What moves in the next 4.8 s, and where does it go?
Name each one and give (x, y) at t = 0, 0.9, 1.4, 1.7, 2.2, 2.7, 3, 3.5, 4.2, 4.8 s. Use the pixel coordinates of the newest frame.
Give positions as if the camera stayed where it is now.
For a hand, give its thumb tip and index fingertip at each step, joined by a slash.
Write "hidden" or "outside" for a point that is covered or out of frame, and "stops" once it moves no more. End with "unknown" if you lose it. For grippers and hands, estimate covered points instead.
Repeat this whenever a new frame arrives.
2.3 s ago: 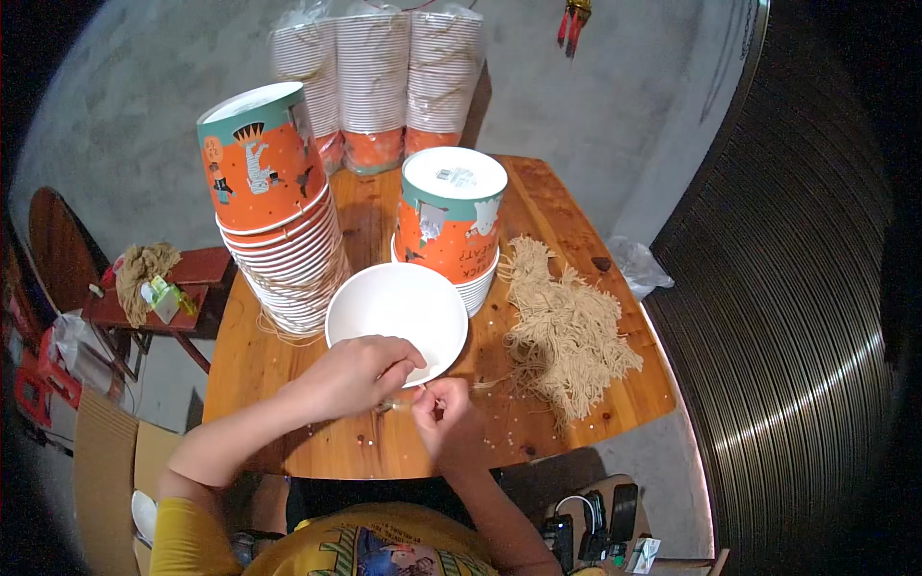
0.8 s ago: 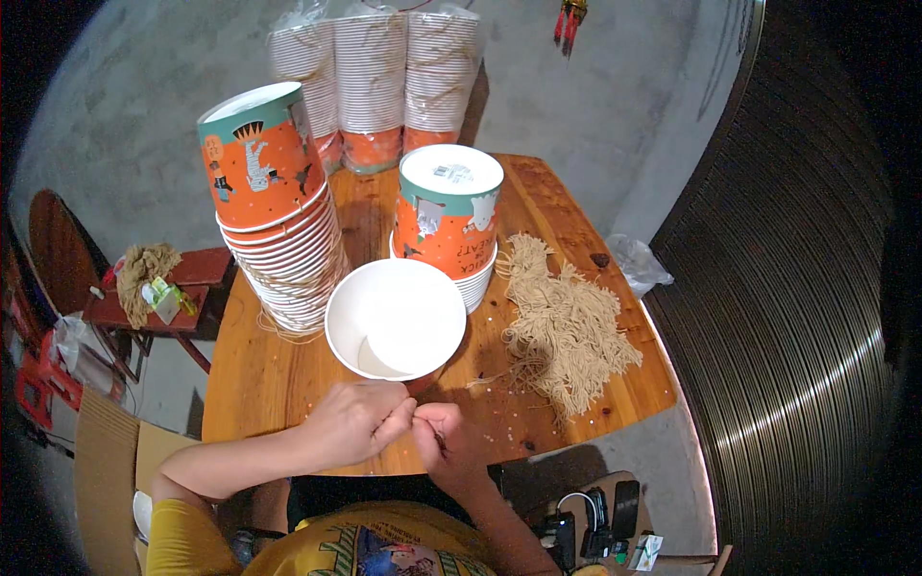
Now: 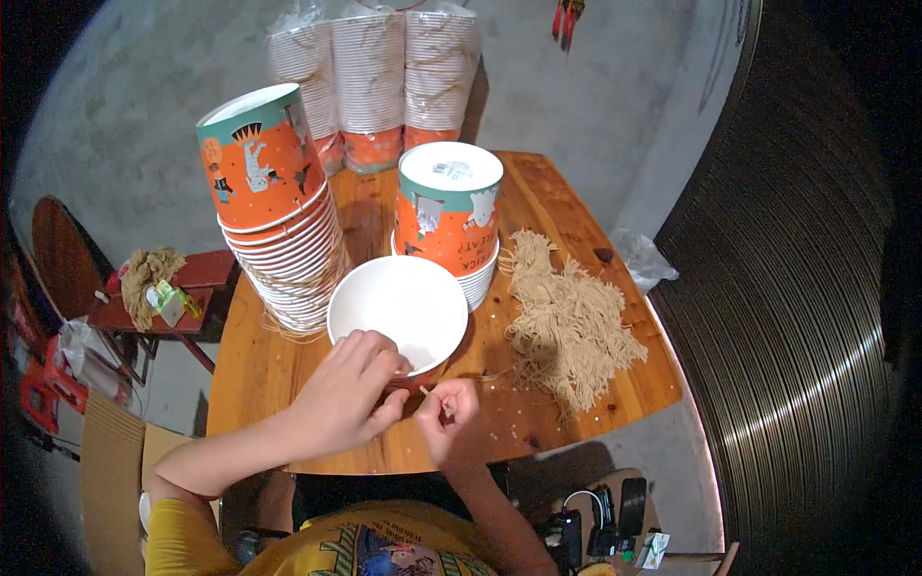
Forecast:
orange and teal Halloween paper bucket: (398, 317) (390, 315) (386, 305) (385, 310) (382, 307) (393, 305) (396, 306) (395, 309) (403, 305) (404, 305)
piece of tan twine: (484, 377) (486, 375) (441, 346) (439, 340) (448, 344) (457, 347) (441, 362) (449, 348) (449, 352) (444, 355)
left hand: (402, 394)/(398, 377) (419, 369)/(418, 366) (429, 345)/(431, 339) (437, 370)/(448, 342) (436, 347)/(442, 350) (448, 352)/(449, 356) (444, 352)/(447, 354) (445, 360)/(452, 335) (439, 359)/(441, 348) (434, 350)/(428, 345)
right hand: (414, 401)/(426, 395) (425, 378)/(437, 380) (434, 360)/(438, 352) (442, 351)/(439, 351) (436, 342)/(437, 334) (472, 345)/(473, 344) (443, 368)/(451, 362) (462, 350)/(465, 341) (454, 355)/(465, 353) (452, 359)/(461, 355)

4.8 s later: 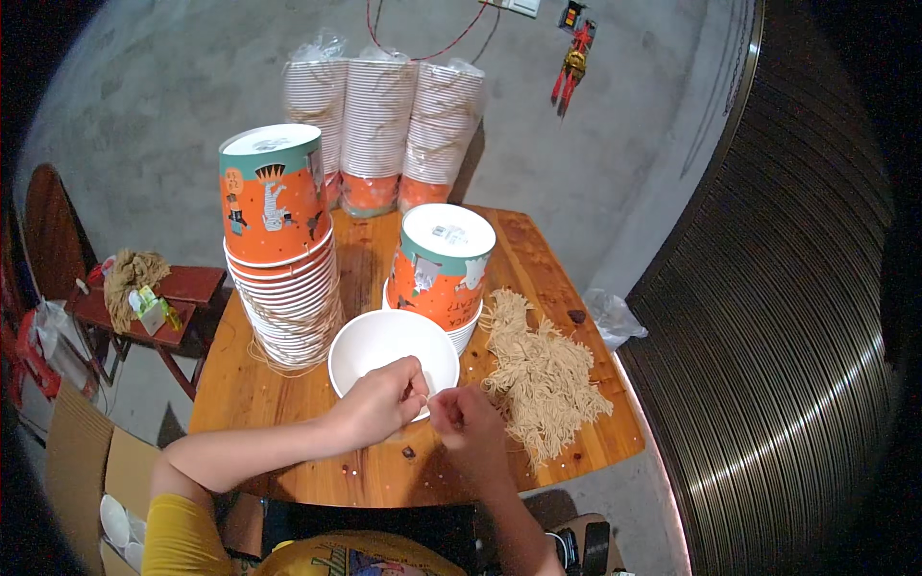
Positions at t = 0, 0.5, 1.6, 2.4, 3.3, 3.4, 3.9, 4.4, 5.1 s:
orange and teal Halloween paper bucket: (393, 353) (392, 354) (390, 359) (398, 359) (404, 372) (415, 377) (412, 378) (407, 376) (416, 384)
piece of tan twine: (428, 402) (436, 399) (445, 407) (442, 410) (457, 412) (440, 410) (413, 397) (414, 383) (441, 360)
left hand: (420, 397)/(414, 392) (426, 404)/(426, 382) (432, 412)/(437, 372) (425, 407)/(432, 380) (412, 435)/(406, 428) (406, 436)/(400, 428) (400, 408)/(390, 412) (398, 440)/(395, 427) (347, 380)/(349, 372)
right hand: (435, 406)/(444, 403) (443, 403)/(450, 399) (451, 398)/(451, 399) (458, 404)/(457, 401) (475, 411)/(476, 404) (454, 400)/(455, 393) (420, 379)/(427, 383) (423, 365)/(433, 367) (542, 367)/(532, 353)

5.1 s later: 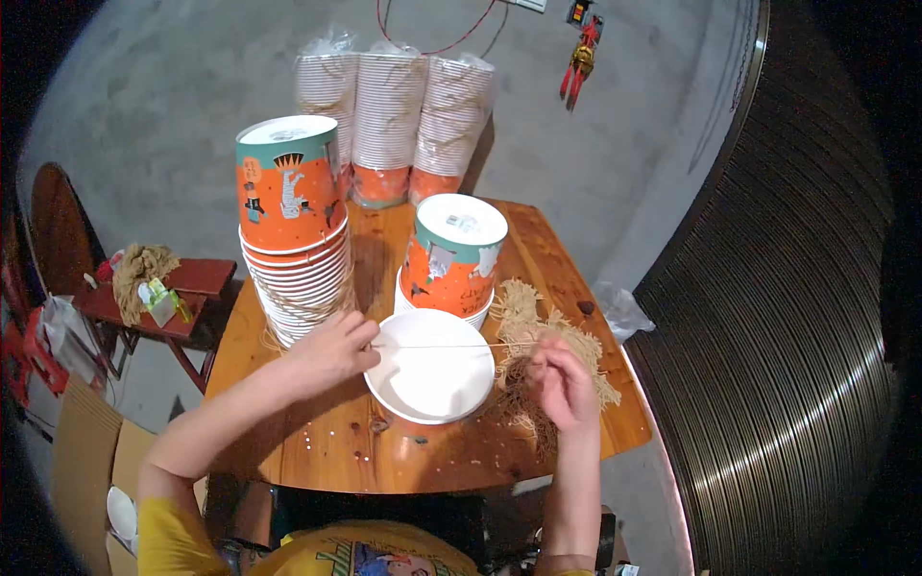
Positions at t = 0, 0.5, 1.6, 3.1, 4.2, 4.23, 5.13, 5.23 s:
orange and teal Halloween paper bucket: (428, 370) (420, 352) (408, 380) (416, 384) (413, 369) stops
piece of tan twine: (454, 346) (467, 379) (427, 335) (448, 347) (452, 366) (453, 370) (431, 367) (432, 366)
left hand: (360, 367)/(362, 359) (440, 404)/(440, 380) (387, 384)/(406, 366) (410, 413)/(437, 379) (442, 394)/(436, 389) (442, 391)/(437, 386) (460, 413)/(463, 407) (461, 405)/(464, 402)
right hand: (552, 353)/(542, 339) (570, 362)/(552, 364) (439, 394)/(435, 389) (453, 407)/(456, 409) (462, 423)/(470, 417) (468, 420)/(474, 413) (483, 374)/(478, 376) (485, 375)/(481, 375)

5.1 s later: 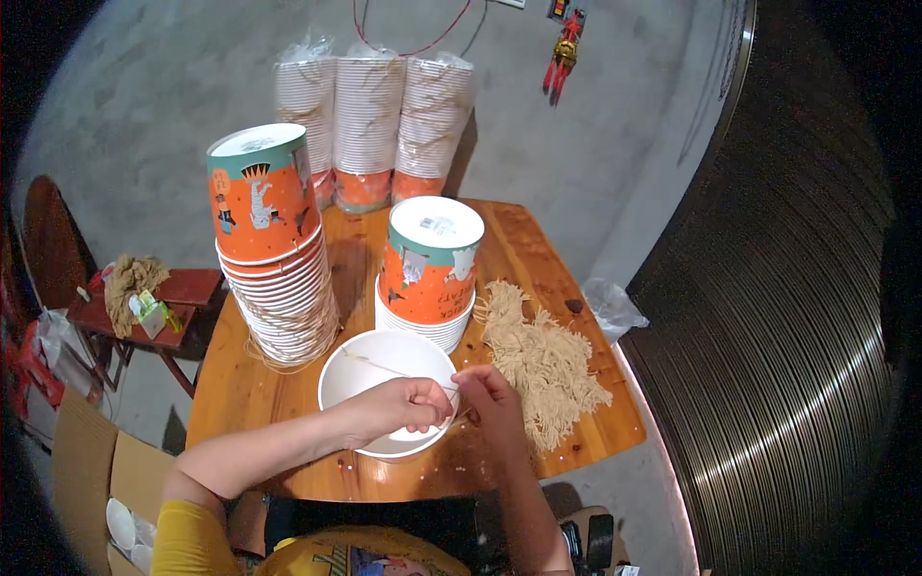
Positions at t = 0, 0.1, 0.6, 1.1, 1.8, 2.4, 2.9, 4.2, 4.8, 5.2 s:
piece of tan twine: (411, 374) (410, 373) (397, 368) (400, 358) (382, 358) (387, 353) (383, 352) (392, 359) stops
left hand: (440, 421)/(444, 414) (441, 413)/(444, 410) (458, 410)/(464, 408) (448, 404)/(449, 408) (435, 402)/(438, 396) (435, 403)/(440, 389) (424, 402)/(428, 395) (436, 412)/(445, 387) (431, 401)/(432, 400) (439, 410)/(439, 408)
right hand: (464, 380)/(459, 382) (466, 382)/(462, 382) (458, 395)/(453, 386) (458, 419)/(463, 410) (436, 419)/(439, 410) (443, 402)/(453, 394) (440, 401)/(449, 397) (448, 410)/(452, 402) stops

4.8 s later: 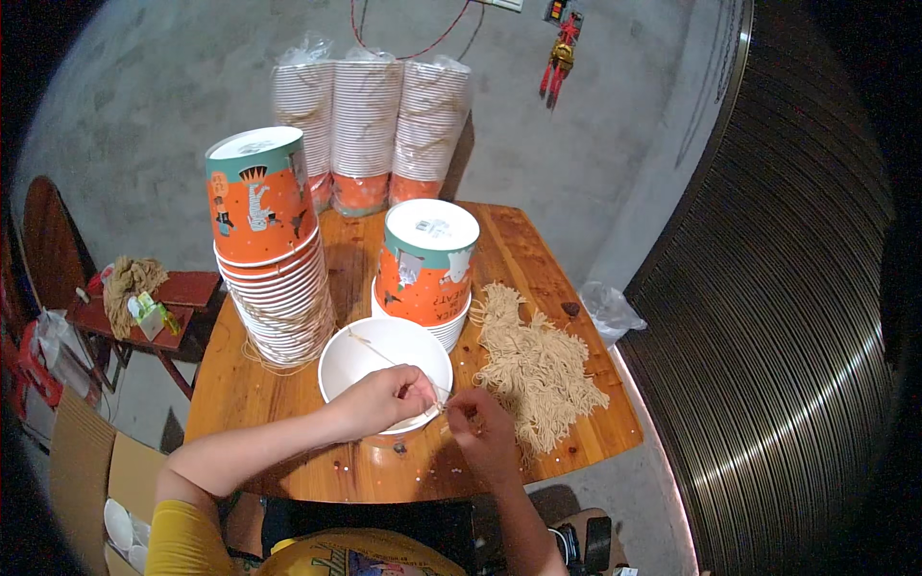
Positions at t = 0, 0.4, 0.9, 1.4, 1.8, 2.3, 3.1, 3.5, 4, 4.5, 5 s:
orange and teal Halloween paper bucket: (383, 366) (382, 367) (382, 366) (383, 367) (382, 368) (390, 367) (399, 379) (396, 375) (386, 413) (227, 175) (264, 148)
piece of tan twine: (389, 360) (390, 362) (388, 360) (390, 361) (390, 362) (398, 360) (422, 381) (414, 366) (425, 375) hidden hidden
left hand: (427, 402)/(428, 401) (434, 412)/(435, 410) (434, 406)/(433, 406) (435, 410)/(433, 410) (436, 404)/(433, 407) (432, 400)/(420, 401) (392, 447)/(390, 430) (398, 417)/(395, 418) (377, 414)/(386, 403) (86, 139)/(146, 90) (244, 157)/(212, 96)
right hand: (453, 412)/(456, 406) (450, 412)/(454, 404) (445, 418)/(453, 405) (451, 413)/(456, 408) (441, 414)/(451, 400) (453, 423)/(462, 412) (438, 400)/(432, 391) (415, 392)/(411, 382) (476, 387)/(473, 379) (353, 238)/(345, 254) (368, 223)/(368, 217)

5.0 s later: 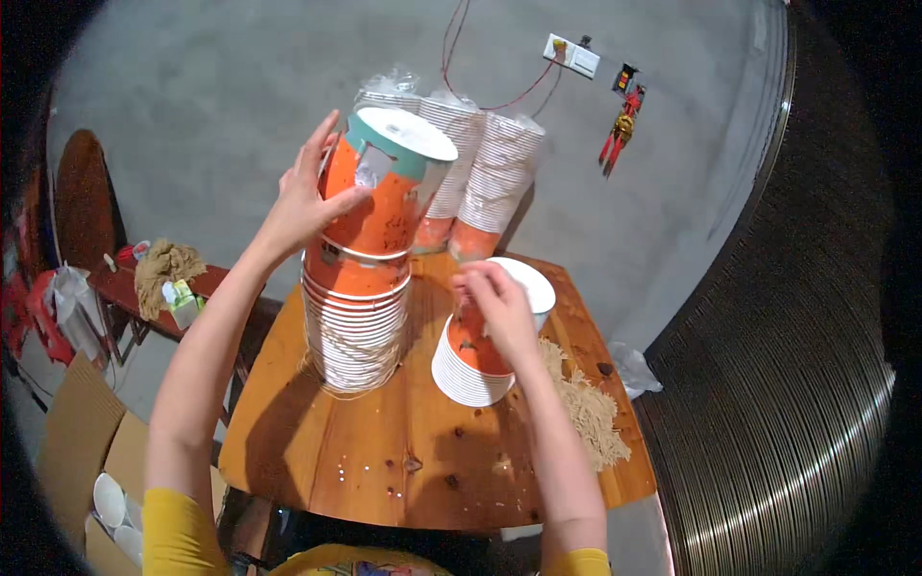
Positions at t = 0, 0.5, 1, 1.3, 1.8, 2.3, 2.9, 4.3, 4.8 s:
orange and teal Halloween paper bucket: (382, 184) (364, 228) stops
orange and teal Halloween paper bucket: (497, 320) (497, 314) (538, 265) (582, 345) (444, 400) (451, 408) (456, 412) (462, 408) (453, 406)
piece of tan twine: hidden hidden hidden hidden (531, 451) (539, 458) (517, 472) (490, 467) (469, 459)
left hand: (361, 188)/(333, 114) (335, 285)/(319, 243) (459, 384)/(453, 344) (504, 409)/(504, 364) (466, 455)/(466, 440) (465, 472)/(474, 448) (511, 485)/(524, 454) (474, 466)/(467, 461) (470, 457)/(477, 447)
right hand: (468, 276)/(464, 270) (517, 310)/(525, 301) (584, 281)/(592, 273) (629, 391)/(639, 388) (541, 446)/(542, 437) (546, 436)/(542, 435) (523, 476)/(525, 471) (489, 478)/(491, 476) (478, 463)/(483, 463)

